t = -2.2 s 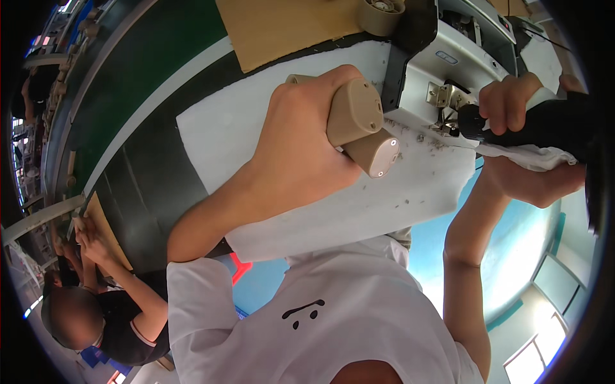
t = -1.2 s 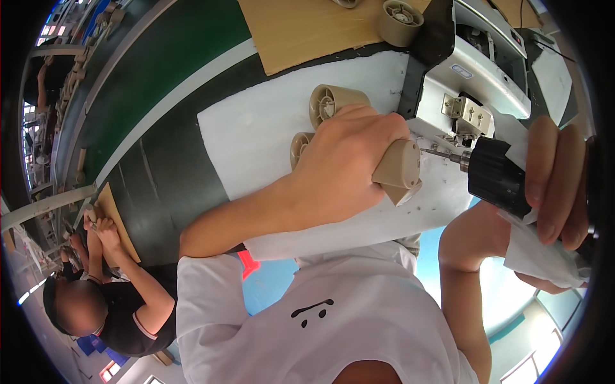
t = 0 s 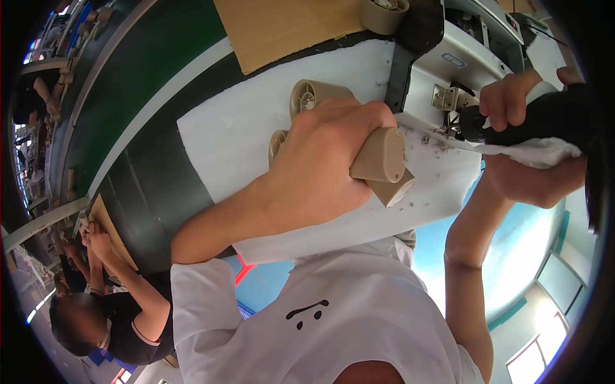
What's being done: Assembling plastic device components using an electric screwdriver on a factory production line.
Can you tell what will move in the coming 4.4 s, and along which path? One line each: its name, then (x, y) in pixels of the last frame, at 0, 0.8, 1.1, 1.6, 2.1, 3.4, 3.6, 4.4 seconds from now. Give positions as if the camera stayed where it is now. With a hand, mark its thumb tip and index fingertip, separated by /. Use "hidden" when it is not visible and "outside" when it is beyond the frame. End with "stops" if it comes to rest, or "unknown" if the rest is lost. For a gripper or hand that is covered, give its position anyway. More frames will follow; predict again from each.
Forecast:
black electric screwdriver: (533, 120) (525, 225) (517, 213) (509, 213) (554, 221) (544, 214) (544, 214) (559, 195)
pair of beige handheld fan housings: (356, 144) (365, 146) (360, 146) (361, 146) (108, 60) (91, 78) stops
pair of beige handheld fan housings: (384, 13) (384, 13) (384, 13) (384, 13) (384, 13) outside outside (308, 30)
left hand: (368, 166)/(384, 145) (373, 168)/(392, 147) (375, 167)/(392, 144) (378, 168)/(390, 146) (168, 48)/(165, 31) outside outside (320, 24)/outside

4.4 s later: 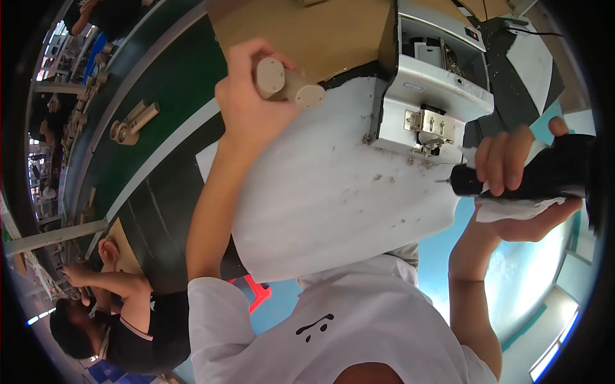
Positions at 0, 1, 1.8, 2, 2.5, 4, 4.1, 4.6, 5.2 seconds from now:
black electric screwdriver: (529, 173) (482, 102) (483, 102) (483, 149) (455, 141) (491, 211) (485, 200) (451, 191) (493, 104)
pair of beige handheld fan housings: (285, 84) (298, 107) (325, 139) (337, 152) (339, 154) (344, 168) (342, 168) (341, 170) (335, 167)
left hand: (303, 74)/(274, 49) (327, 102)/(304, 68) (332, 130)/(332, 111) (346, 154)/(350, 135) (344, 152)/(351, 136) (361, 174)/(360, 147) (361, 176)/(359, 149) (360, 179)/(359, 154) (346, 168)/(352, 150)
right hand: (577, 204)/(547, 103) (561, 137)/(485, 37) (552, 119)/(484, 53) (545, 224)/(525, 156) (497, 225)/(491, 191) (533, 256)/(523, 254) (534, 248)/(523, 245) (469, 271)/(491, 245) (565, 142)/(481, 56)

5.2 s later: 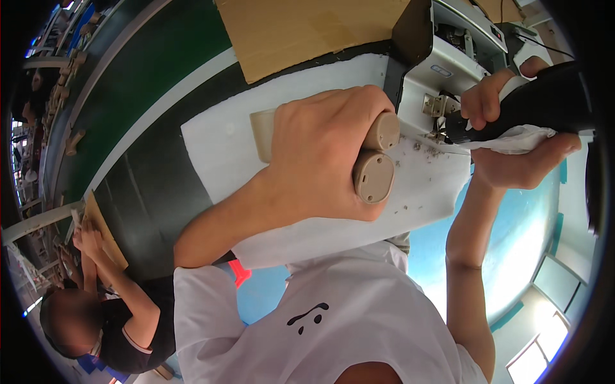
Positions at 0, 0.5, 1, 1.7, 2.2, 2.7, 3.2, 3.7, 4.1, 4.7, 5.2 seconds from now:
black electric screwdriver: (524, 110) (526, 214) (509, 206) (545, 150) (520, 107) (521, 212) (506, 190) (496, 187) (537, 191) (539, 200) (534, 171)
pair of beige handheld fan housings: (351, 149) (345, 153) (334, 158) (334, 141) (334, 140) (334, 142) (328, 141) (336, 140) (326, 118) (149, 51) (120, 84)
left hand: (366, 150)/(380, 130) (374, 157)/(384, 132) (374, 168)/(382, 134) (362, 152)/(367, 127) (358, 147)/(363, 123) (368, 154)/(371, 119) (373, 157)/(373, 117) (380, 158)/(382, 121) (358, 129)/(359, 100) (186, 44)/(173, 13) outside
right hand: (579, 160)/(522, 64) (573, 246)/(556, 257) (526, 302)/(543, 277) unknown

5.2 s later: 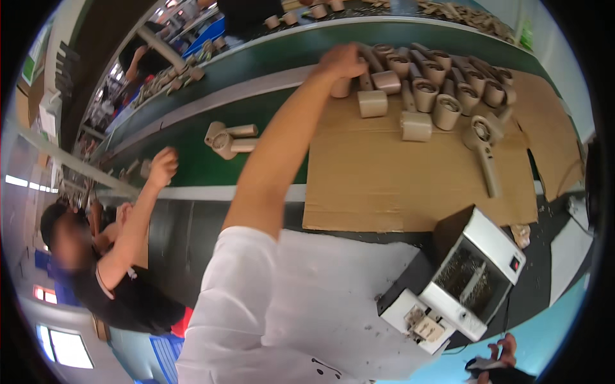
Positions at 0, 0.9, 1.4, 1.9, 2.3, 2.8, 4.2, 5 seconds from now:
black electric screwdriver: (502, 372) outside outside outside outside outside (473, 358) outside
pair of beige handheld fan housings: (356, 84) (355, 149) (348, 150) (329, 158) (315, 160) (325, 158) (354, 289) (355, 289)
left hand: (368, 67)/(358, 53) (371, 142)/(363, 132) (381, 163)/(376, 137) (358, 162)/(358, 108) (333, 164)/(332, 114) (333, 167)/(345, 133) (345, 300)/(349, 296) (346, 301)/(349, 298)
right hand: (482, 378)/(504, 355) (486, 381)/(488, 369) outside outside/(493, 368) outside/(502, 360) outside/(480, 371) (458, 337)/(480, 320) outside

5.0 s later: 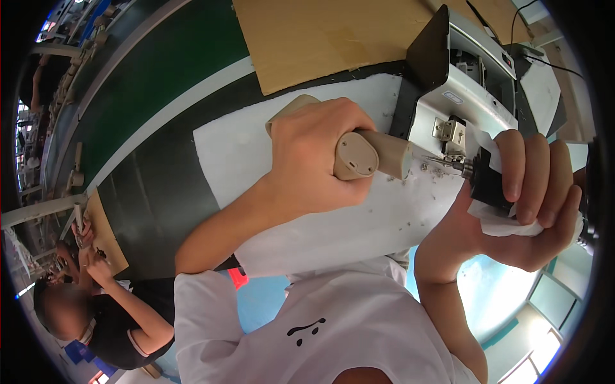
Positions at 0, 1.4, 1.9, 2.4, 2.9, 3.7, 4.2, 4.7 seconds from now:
black electric screwdriver: (524, 190) (517, 175) (504, 164) (526, 162) (521, 146) (506, 193) (498, 184) (516, 175)
pair of beige handheld fan housings: (354, 144) (355, 140) (356, 140) (350, 137) (355, 141) (356, 140) (353, 136) (350, 132)
right hand: (572, 192)/(546, 224) (563, 180)/(539, 211) (558, 171)/(532, 203) (546, 150)/(547, 154) (501, 117)/(520, 89) (543, 198)/(569, 172) (539, 185)/(568, 158) (535, 157)/(523, 172)

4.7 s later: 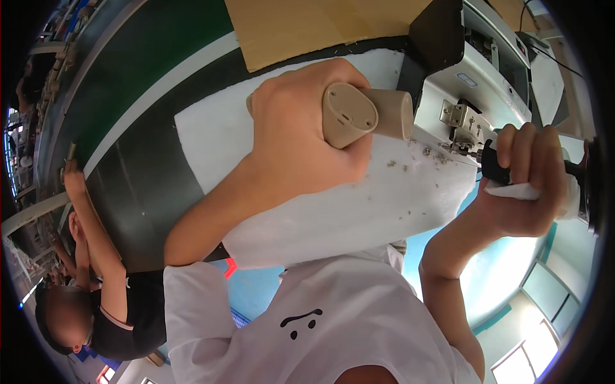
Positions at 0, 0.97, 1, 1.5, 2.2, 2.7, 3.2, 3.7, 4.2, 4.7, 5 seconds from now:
black electric screwdriver: (533, 171) (522, 145) (521, 142) (519, 153) (513, 168) (529, 151) (520, 112) (525, 177) (488, 139) (536, 143) (526, 135)
pair of beige handheld fan housings: (348, 111) (350, 115) (351, 115) (355, 120) (350, 114) (349, 112) (354, 126) (360, 135) (362, 138) (365, 124) (362, 122)
left hand: (352, 120)/(356, 104) (354, 120)/(359, 103) (354, 120)/(359, 103) (354, 125)/(361, 107) (351, 122)/(358, 106) (354, 121)/(356, 103) (354, 126)/(363, 110) (361, 147)/(370, 126) (367, 151)/(371, 132) (361, 137)/(376, 117) (358, 126)/(371, 113)
right hand: (554, 154)/(541, 169) (534, 123)/(519, 131) (532, 120)/(518, 128) (534, 124)/(536, 116) (556, 175)/(572, 177) (543, 127)/(524, 136) (503, 84)/(527, 65) (576, 206)/(571, 226) (518, 134)/(516, 187) (550, 114)/(544, 111) (515, 103)/(543, 76)

